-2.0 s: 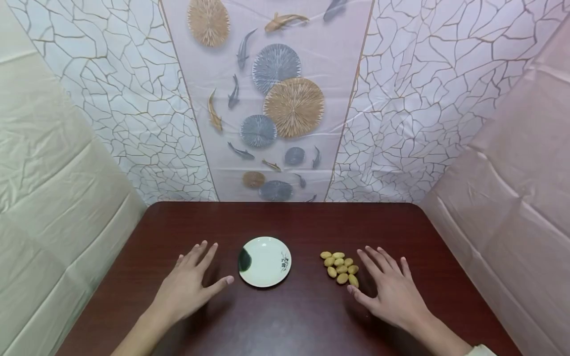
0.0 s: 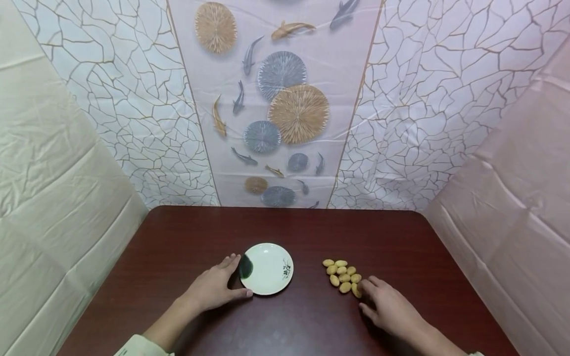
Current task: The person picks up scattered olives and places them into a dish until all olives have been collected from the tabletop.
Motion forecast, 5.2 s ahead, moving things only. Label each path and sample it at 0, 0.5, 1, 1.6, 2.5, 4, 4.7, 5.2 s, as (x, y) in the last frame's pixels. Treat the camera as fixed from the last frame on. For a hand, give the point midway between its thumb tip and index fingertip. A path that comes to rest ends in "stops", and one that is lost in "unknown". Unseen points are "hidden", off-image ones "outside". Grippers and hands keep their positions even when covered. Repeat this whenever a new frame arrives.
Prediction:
yellow-green olive: (356, 290) (356, 289) (356, 289) (353, 282) (314, 275) (282, 272) (255, 270) (255, 270)
right hand: (362, 299) (360, 293) (359, 290) (357, 283) (320, 275) (291, 272) (287, 269) (295, 269)

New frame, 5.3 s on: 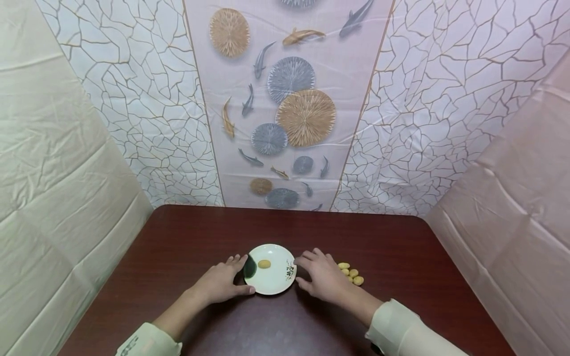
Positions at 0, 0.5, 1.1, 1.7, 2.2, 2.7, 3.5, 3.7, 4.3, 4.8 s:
yellow-green olive: (337, 281) (337, 281) (337, 281) (337, 281) (337, 282) (337, 281) (316, 272) (307, 272) (288, 272) (278, 272)
right hand: (301, 269) (313, 271) (333, 274) (340, 281) (339, 283) (339, 282) (321, 275) (311, 274) (293, 272) (283, 273)

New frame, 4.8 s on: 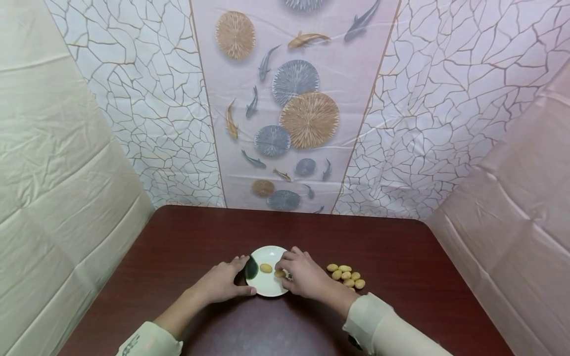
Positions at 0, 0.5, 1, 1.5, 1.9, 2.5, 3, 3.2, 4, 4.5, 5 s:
right hand: (285, 275) (283, 277) (280, 275) (286, 274) (296, 272) (312, 273) (326, 274) (330, 274) (338, 275) (338, 274) (331, 271)

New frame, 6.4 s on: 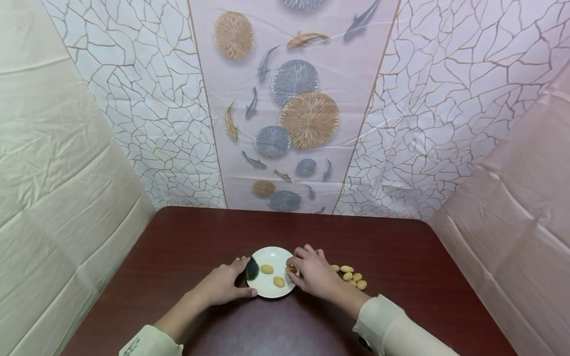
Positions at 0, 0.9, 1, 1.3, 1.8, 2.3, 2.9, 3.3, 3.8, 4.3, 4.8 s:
right hand: (292, 270) (286, 271) (286, 272) (286, 271) (294, 270) (310, 268) (322, 271) (328, 272) (333, 275) (335, 270) (335, 269)

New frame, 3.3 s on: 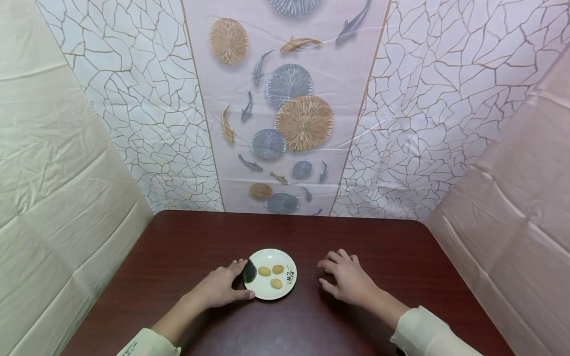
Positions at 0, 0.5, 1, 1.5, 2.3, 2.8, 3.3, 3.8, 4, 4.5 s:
yellow-green olive: (330, 269) (330, 269) (330, 269) (330, 269) (330, 269) (320, 269) (308, 270) (298, 272) (294, 273) (285, 275)
right hand: (324, 273) (329, 275) (332, 271) (332, 270) (332, 270) (323, 270) (311, 271) (300, 274) (296, 275) (288, 276)

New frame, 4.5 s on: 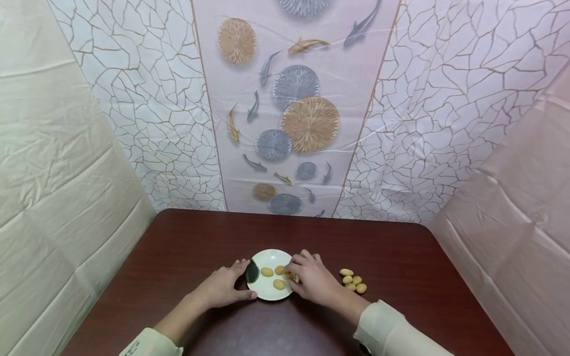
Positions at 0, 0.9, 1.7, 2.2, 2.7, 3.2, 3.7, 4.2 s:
right hand: (291, 277) (288, 276) (310, 275) (326, 277) (337, 274) (344, 271) stops

